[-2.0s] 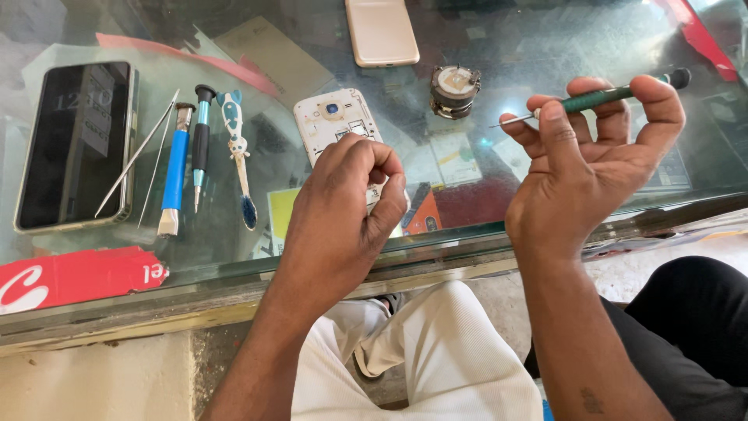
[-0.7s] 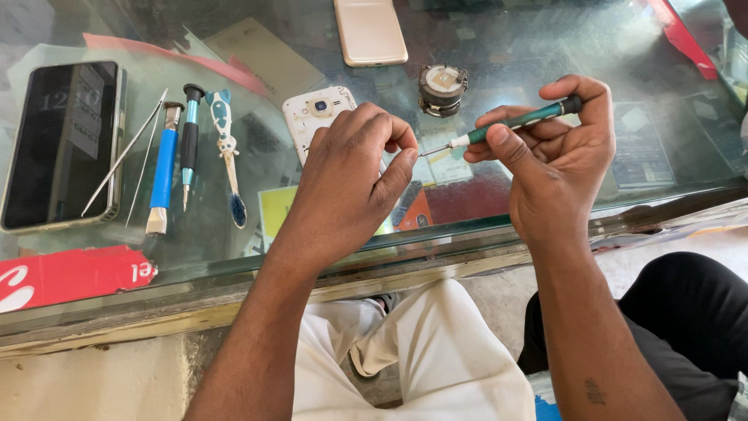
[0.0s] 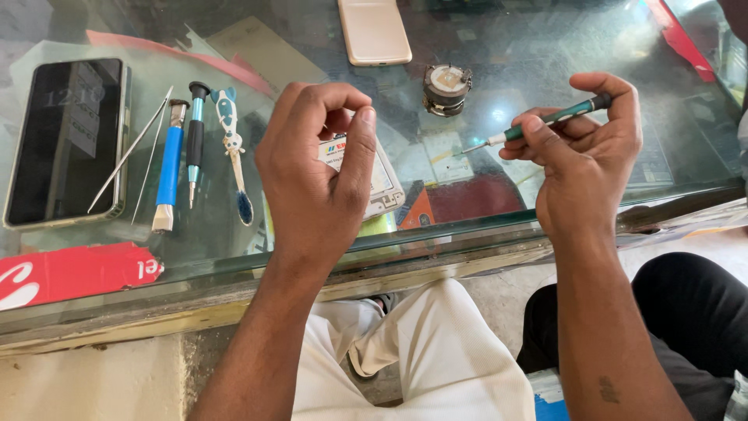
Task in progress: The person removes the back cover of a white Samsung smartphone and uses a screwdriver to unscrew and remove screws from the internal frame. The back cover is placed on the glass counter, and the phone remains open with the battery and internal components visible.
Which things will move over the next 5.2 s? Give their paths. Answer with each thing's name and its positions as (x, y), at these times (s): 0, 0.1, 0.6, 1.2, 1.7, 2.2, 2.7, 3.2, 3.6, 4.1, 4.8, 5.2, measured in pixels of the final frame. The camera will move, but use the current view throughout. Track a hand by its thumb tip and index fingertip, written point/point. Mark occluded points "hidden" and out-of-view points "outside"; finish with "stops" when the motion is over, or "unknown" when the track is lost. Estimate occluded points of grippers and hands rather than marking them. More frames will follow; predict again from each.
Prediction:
green precision screwdriver: (538, 124) (532, 129) (532, 130) (532, 101) (520, 112) stops
left hand: (366, 111)/(363, 116) (342, 121)/(335, 127) (133, 205)/(116, 187) (148, 181)/(105, 156) (152, 188)/(108, 167) stops
right hand: (534, 113)/(577, 79) (528, 119)/(568, 81) (528, 120)/(567, 84) (551, 92)/(581, 84) (531, 105)/(560, 93) stops

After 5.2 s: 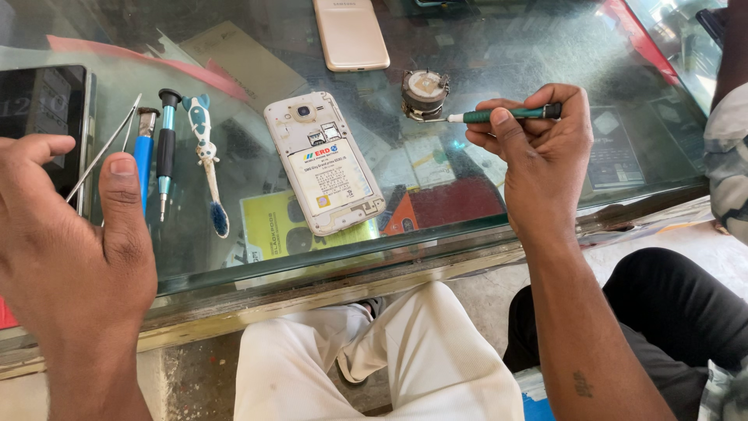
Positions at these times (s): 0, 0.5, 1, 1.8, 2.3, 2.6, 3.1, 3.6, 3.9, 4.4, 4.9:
green precision screwdriver: (490, 116) (490, 117) (496, 116) (506, 118) (507, 121) (510, 122) (510, 121) (509, 122) (510, 122) (518, 126) (526, 128)
round metal speaker magnet: (424, 94) (424, 94) (424, 94) (424, 94) (424, 94) (424, 94) (427, 95) (425, 96) (427, 96) (439, 112) (440, 107)
left hand: (119, 201)/(72, 182) (120, 200)/(72, 181) (118, 203)/(72, 182) (365, 167)/(358, 157) (407, 126)/(407, 119) (417, 123)/(413, 117) (419, 77)/(414, 83) (393, 79)/(408, 81) (395, 93)/(441, 44) (415, 112)/(442, 61) (306, 122)/(299, 60)
right hand: (501, 107)/(529, 101) (503, 108)/(529, 103) (510, 108)/(538, 103) (518, 110)/(550, 104) (519, 114)/(552, 107) (523, 115)/(555, 106) (522, 115)/(553, 108) (523, 115)/(556, 108) (523, 113)/(557, 106) (532, 118)/(569, 106) (541, 115)/(586, 104)

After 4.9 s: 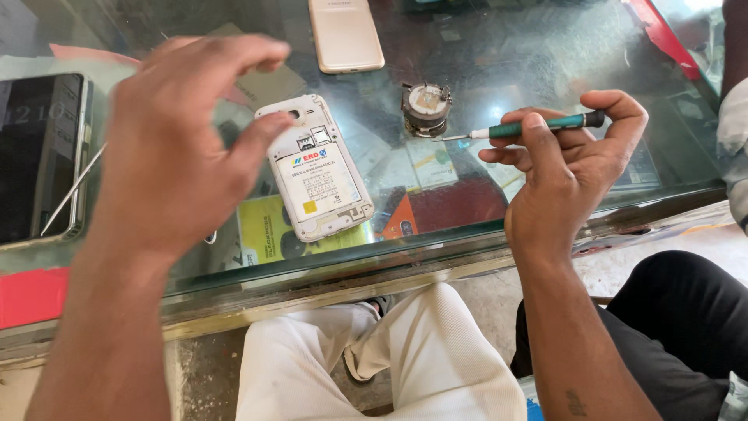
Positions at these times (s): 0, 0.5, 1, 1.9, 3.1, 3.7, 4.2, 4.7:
green precision screwdriver: (522, 127) (473, 124) (464, 155) (449, 156) (414, 146) (402, 135) (403, 178) (361, 151)
left hand: (283, 124)/(270, 61) (126, 164)/(122, 181) (324, 259)/(322, 232) (372, 256)/(350, 212) (371, 252)/(351, 207) (373, 253)/(355, 211) (369, 253)/(349, 208) (367, 252)/(345, 208)
right hand: (539, 114)/(588, 101) (488, 115)/(516, 91) (459, 159)/(528, 127) (437, 161)/(500, 118) (390, 157)/(424, 124) (387, 175)/(425, 169) (407, 190)/(407, 191) (349, 172)/(334, 120)

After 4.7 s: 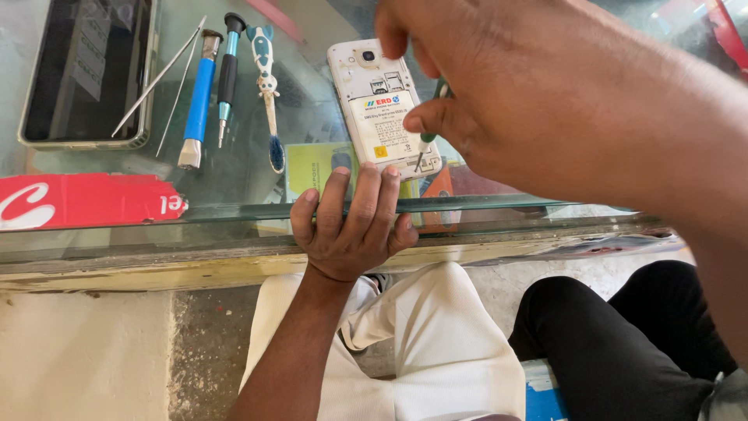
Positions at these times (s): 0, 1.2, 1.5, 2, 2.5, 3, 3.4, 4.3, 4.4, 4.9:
green precision screwdriver: (438, 99) (449, 89) (456, 92) (451, 93) (458, 96) (450, 93) (454, 94) (455, 86) (450, 89) (457, 89)
right hand: (420, 121)/(416, 61) (431, 136)/(516, 17) (416, 147)/(525, 20) (419, 137)/outside (423, 135)/(482, 44) (442, 118)/(467, 37) (425, 129)/(438, 78) (432, 120)/(446, 52) (425, 124)/(439, 59) (419, 121)/(445, 50)

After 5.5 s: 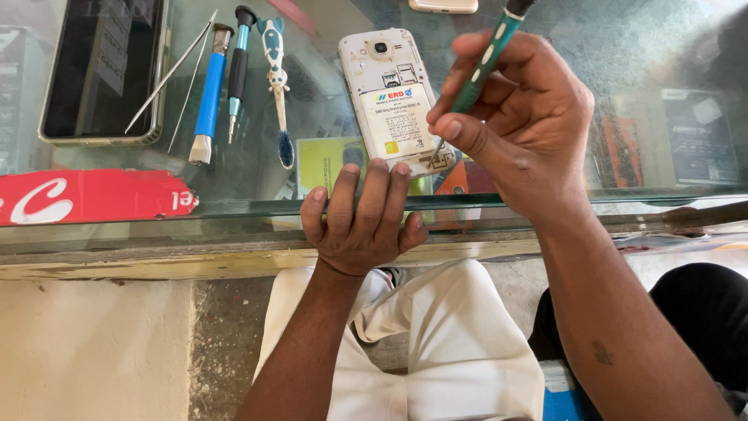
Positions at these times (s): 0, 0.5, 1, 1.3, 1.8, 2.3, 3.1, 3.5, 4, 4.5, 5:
green precision screwdriver: (477, 80) (477, 79) (483, 81) (476, 75) (476, 78) (479, 78) (480, 81) (473, 81) (473, 79) (471, 81) (535, 122)
right hand: (437, 120)/(461, 53) (444, 112)/(467, 44) (445, 118)/(475, 36) (468, 99)/(484, 22) (470, 102)/(485, 32) (471, 104)/(486, 34) (474, 107)/(531, 17) (452, 124)/(473, 85) (438, 124)/(457, 73) (441, 114)/(467, 68) (490, 132)/(522, 101)

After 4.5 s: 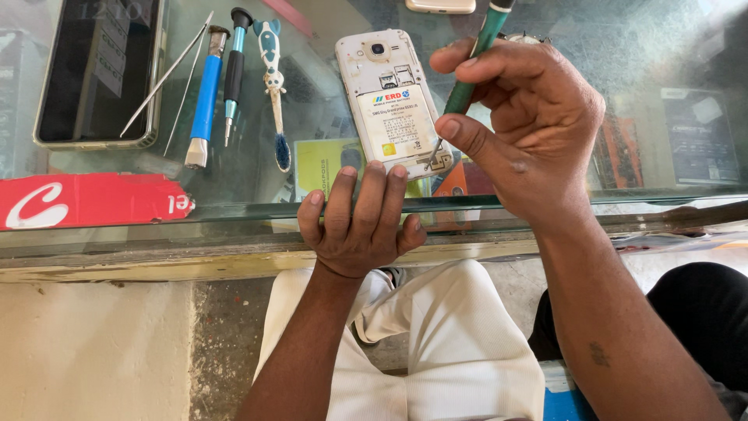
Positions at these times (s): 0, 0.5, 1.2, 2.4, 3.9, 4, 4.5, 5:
green precision screwdriver: (467, 82) (533, 123) (555, 160) (552, 184) (525, 196) (525, 196) (538, 194) (527, 198)
left hand: (414, 217)/(395, 167) (414, 216)/(398, 164) (409, 183)/(410, 182) (423, 186)/(415, 167) (414, 179)/(413, 173) stops
right hand: (438, 116)/(464, 69) (487, 133)/(519, 101) (537, 151)/(528, 146) (532, 176)/(538, 154) (494, 190)/(503, 172) (491, 188)/(502, 172) (506, 189)/(514, 169) (494, 195)/(507, 172)

